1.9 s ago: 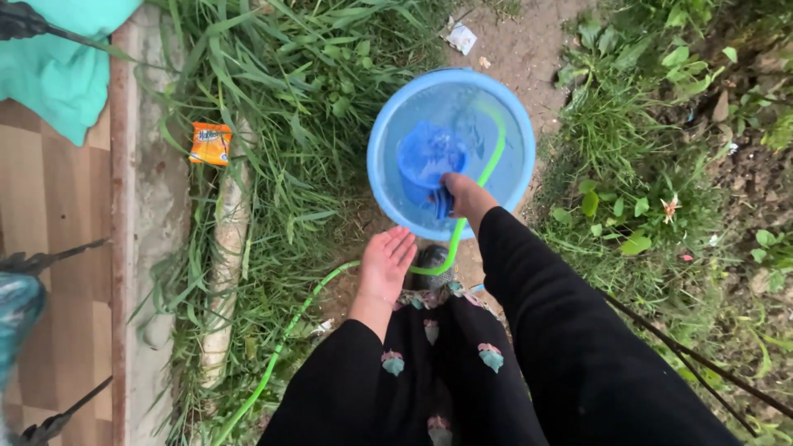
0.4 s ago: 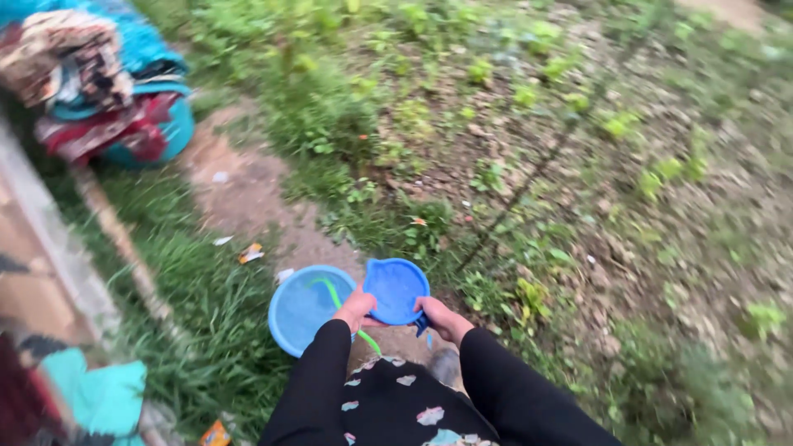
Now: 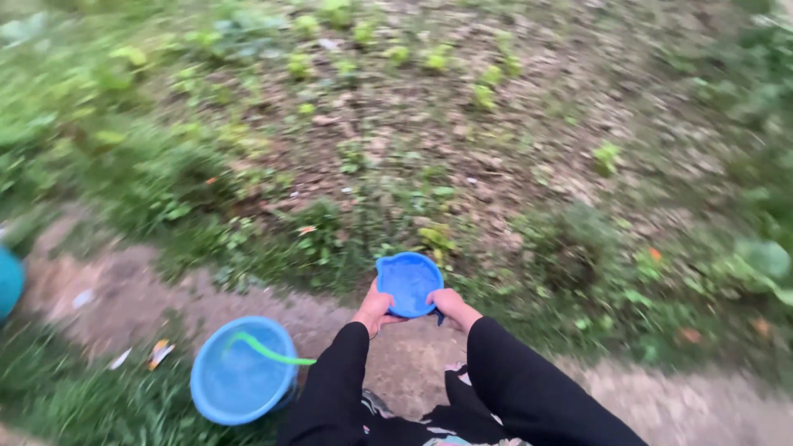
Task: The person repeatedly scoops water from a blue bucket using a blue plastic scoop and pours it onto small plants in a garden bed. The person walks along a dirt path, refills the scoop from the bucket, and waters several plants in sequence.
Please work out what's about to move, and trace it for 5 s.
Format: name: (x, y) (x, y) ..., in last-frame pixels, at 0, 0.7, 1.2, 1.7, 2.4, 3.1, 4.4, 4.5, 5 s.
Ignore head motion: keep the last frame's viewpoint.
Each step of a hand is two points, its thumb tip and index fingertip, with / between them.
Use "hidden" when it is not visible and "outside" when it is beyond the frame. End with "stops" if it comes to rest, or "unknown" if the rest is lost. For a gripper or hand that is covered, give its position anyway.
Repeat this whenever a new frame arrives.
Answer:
blue plastic scoop: (409, 285) (677, 345) outside outside outside outside outside outside outside
left hand: (394, 306)/(382, 274) (667, 345)/(668, 315) outside outside outside outside outside outside outside
right hand: (427, 301)/(432, 302) (672, 370)/(669, 373) outside outside outside outside outside outside outside

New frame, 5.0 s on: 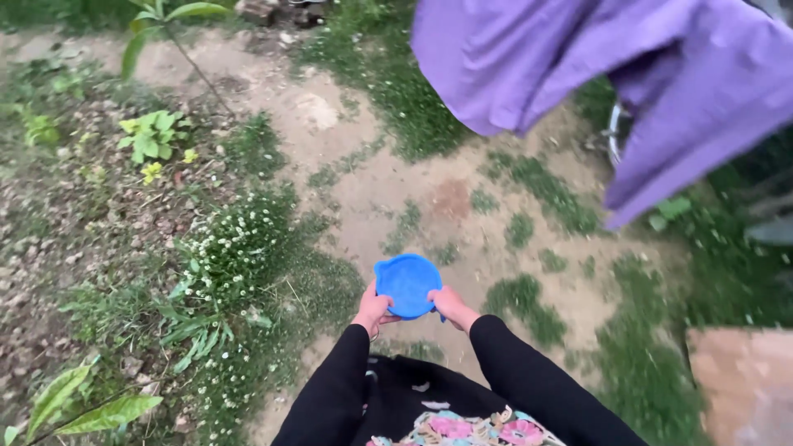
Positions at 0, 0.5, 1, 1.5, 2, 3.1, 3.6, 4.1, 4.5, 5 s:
blue plastic scoop: (408, 286) (369, 177) (342, 89) (339, 23) outside outside outside outside outside outside
left hand: (393, 306)/(381, 276) (357, 185)/(346, 171) (332, 100)/(321, 90) (319, 15)/(315, 21) outside/(286, 2) outside outside outside outside outside
right hand: (424, 299)/(428, 303) (383, 183)/(388, 189) (355, 101)/(363, 108) (352, 34)/(355, 41) outside outside outside outside outside outside

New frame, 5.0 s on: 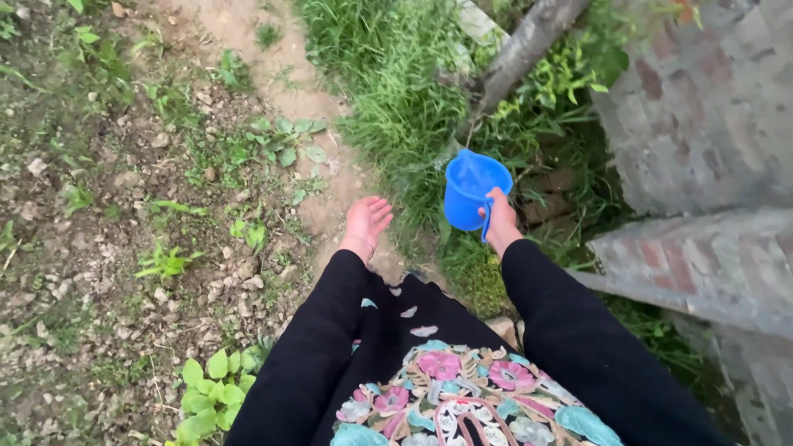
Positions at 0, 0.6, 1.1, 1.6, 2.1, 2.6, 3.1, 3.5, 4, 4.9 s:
blue plastic scoop: (476, 190) (440, 119) (411, 21) outside outside outside outside outside outside outside
left hand: (373, 197)/(376, 195) (313, 114)/(319, 118) (295, 47)/(303, 54) outside outside outside outside outside outside outside
right hand: (486, 191)/(489, 198) (448, 93)/(452, 113) (428, 9)/(433, 23) outside outside outside outside outside outside outside

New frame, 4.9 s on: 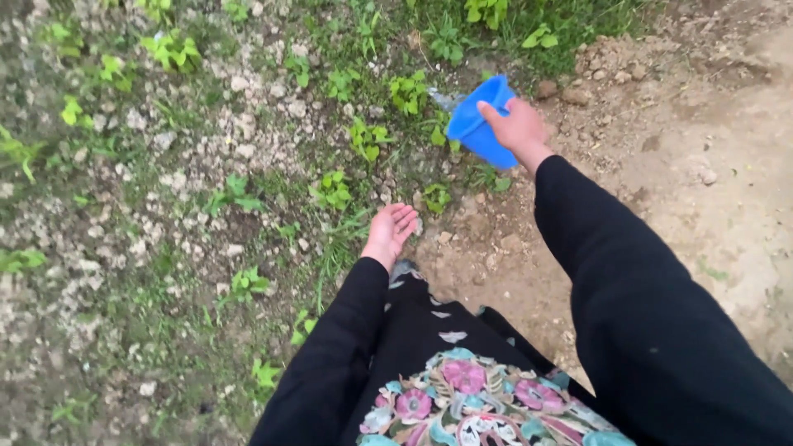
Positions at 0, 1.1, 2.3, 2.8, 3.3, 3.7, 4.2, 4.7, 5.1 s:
blue plastic scoop: (486, 124) (523, 25) outside outside (381, 45) (342, 187) (260, 329) outside outside
left hand: (397, 205)/(403, 204) (398, 107)/(403, 109) (378, 86)/(382, 87) (354, 116)/(360, 112) (341, 162)/(342, 158) (301, 231)/(302, 225) (237, 409)/(234, 397) outside outside
right hand: (488, 99)/(512, 110) (512, 3)/(536, 18) outside outside (377, 38)/(393, 42) (345, 150)/(349, 161) (244, 297)/(251, 304) outside outside

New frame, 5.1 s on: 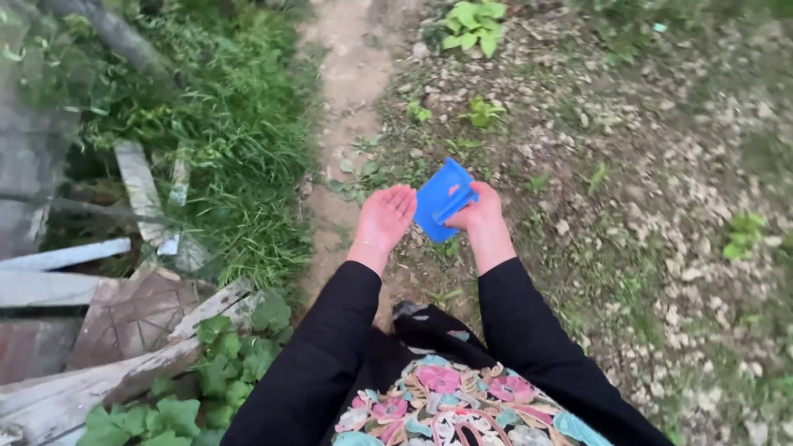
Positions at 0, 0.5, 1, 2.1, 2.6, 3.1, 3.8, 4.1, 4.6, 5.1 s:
blue plastic scoop: (444, 201) (384, 112) (354, 2) outside outside outside outside outside outside outside
left hand: (387, 190)/(397, 187) (312, 74)/(319, 71) outside outside outside outside outside outside outside outside
right hand: (472, 186)/(464, 191) (410, 90)/(401, 93) outside outside outside outside outside outside outside outside

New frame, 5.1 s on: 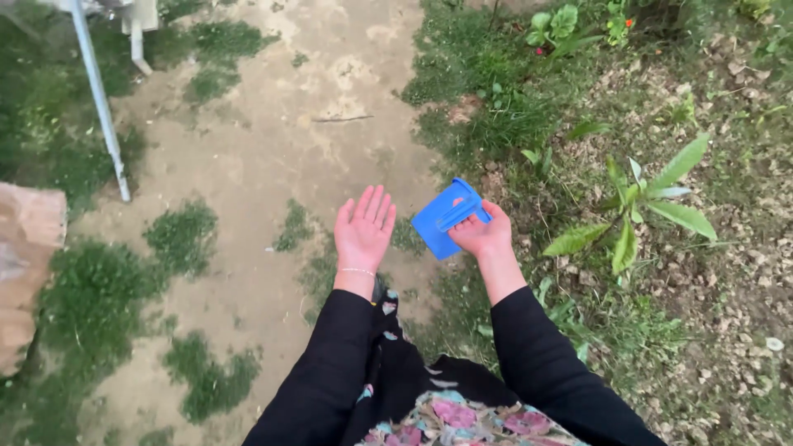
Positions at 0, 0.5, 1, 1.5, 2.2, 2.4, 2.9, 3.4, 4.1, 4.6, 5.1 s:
blue plastic scoop: (447, 218) (423, 87) outside outside outside outside outside outside outside outside outside
left hand: (349, 199)/(366, 187) (347, 39)/(360, 40) outside outside outside outside outside outside outside outside outside
right hand: (484, 202)/(469, 201) (457, 76)/(446, 78) outside outside outside outside outside outside outside outside outside

